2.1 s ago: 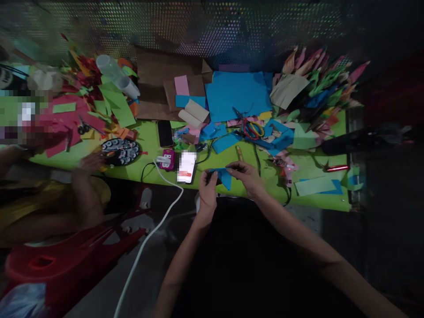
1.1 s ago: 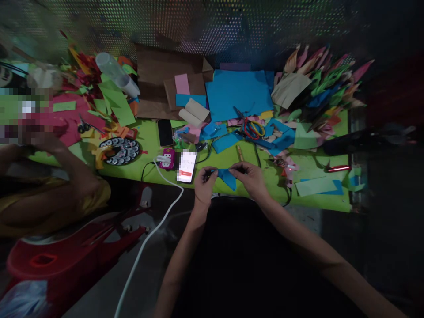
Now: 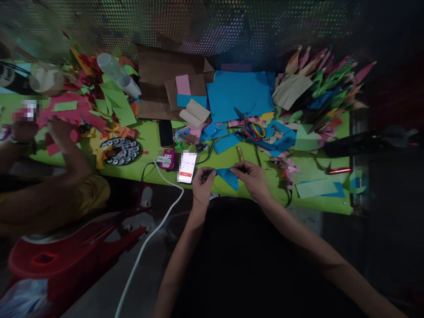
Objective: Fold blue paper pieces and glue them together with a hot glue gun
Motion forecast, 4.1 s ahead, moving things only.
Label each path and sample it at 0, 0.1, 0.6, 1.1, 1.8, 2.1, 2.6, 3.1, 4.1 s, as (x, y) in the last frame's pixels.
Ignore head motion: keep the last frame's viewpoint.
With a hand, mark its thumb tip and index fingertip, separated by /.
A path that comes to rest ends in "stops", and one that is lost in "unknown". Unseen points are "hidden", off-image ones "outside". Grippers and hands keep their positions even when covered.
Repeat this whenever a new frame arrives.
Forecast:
folded blue paper piece: (229, 178) (229, 177) (230, 177) (231, 178) (232, 176) (233, 175) (238, 172) stops
left hand: (216, 171)/(213, 171) (216, 171)/(213, 171) (221, 171)/(215, 165) (222, 171)/(220, 170) (223, 170)/(218, 161) (217, 168)/(214, 162) (212, 166)/(210, 171) (220, 170)/(214, 174) (222, 174)/(214, 179)
right hand: (230, 170)/(231, 170) (231, 170)/(231, 170) (233, 168)/(233, 169) (231, 169)/(232, 170) (232, 168)/(233, 169) (234, 167)/(236, 167) (240, 165)/(242, 166) stops

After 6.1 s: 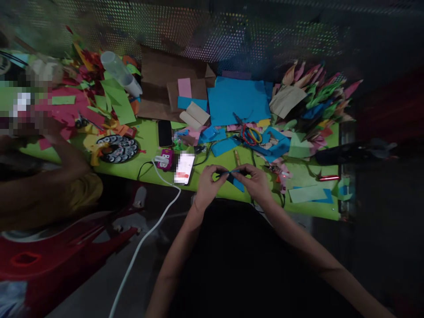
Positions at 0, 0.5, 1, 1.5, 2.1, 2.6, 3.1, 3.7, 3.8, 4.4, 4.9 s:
folded blue paper piece: (234, 180) (235, 175) (234, 170) (236, 171) (236, 174) (237, 174) (238, 174) stops
left hand: (226, 174)/(227, 173) (226, 172)/(224, 171) (224, 171)/(226, 170) (231, 177)/(232, 176) (229, 178)/(231, 177) (229, 178)/(231, 177) (230, 179)/(231, 179) (230, 181)/(231, 180) stops
right hand: (232, 172)/(233, 173) (241, 167)/(235, 164) (232, 171)/(240, 171) (237, 169)/(243, 170) (237, 169)/(241, 170) stops

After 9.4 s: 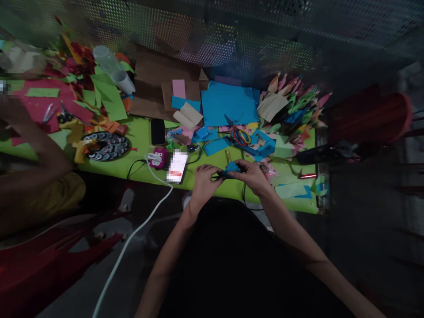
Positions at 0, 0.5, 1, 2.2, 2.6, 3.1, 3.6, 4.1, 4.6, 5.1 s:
folded blue paper piece: (231, 170) (231, 164) (228, 165) (226, 181) (226, 183) (224, 183) (222, 184) (220, 184) (218, 182) (217, 181)
left hand: (223, 177)/(224, 175) (226, 172)/(224, 165) (215, 169)/(213, 165) (220, 174)/(217, 172) (220, 175)/(216, 173) (219, 174)/(216, 174) (218, 174)/(215, 173) (218, 174)/(213, 172) (216, 173)/(211, 167) (215, 172)/(209, 166)
right hand: (227, 173)/(230, 170) (236, 165)/(239, 161) (234, 168)/(236, 167) (229, 173)/(231, 176) (229, 173)/(230, 176) (227, 172)/(225, 171) (220, 173)/(219, 172) (217, 171)/(218, 173) (215, 170)/(215, 171) (213, 169)/(214, 169)

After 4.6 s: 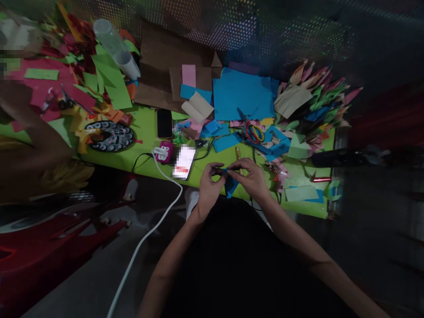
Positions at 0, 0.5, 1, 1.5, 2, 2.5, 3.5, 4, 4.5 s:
folded blue paper piece: (230, 183) (229, 182) (228, 177) (229, 176) (229, 175) (231, 177) (234, 179) (237, 182) (238, 190)
left hand: (227, 173)/(222, 166) (226, 172)/(220, 165) (228, 170)/(225, 173) (228, 169)/(226, 172) (228, 170)/(226, 173) (230, 171)/(227, 172) (234, 171)/(229, 174) (234, 173)/(230, 175) (235, 181)/(232, 181)
right hand: (227, 170)/(227, 171) (225, 169)/(225, 168) (226, 166)/(226, 165) (226, 164)/(227, 163) (229, 166)/(231, 167) (232, 168)/(233, 170) (241, 172)/(241, 175) (241, 175)/(240, 175) (235, 177)/(233, 177)

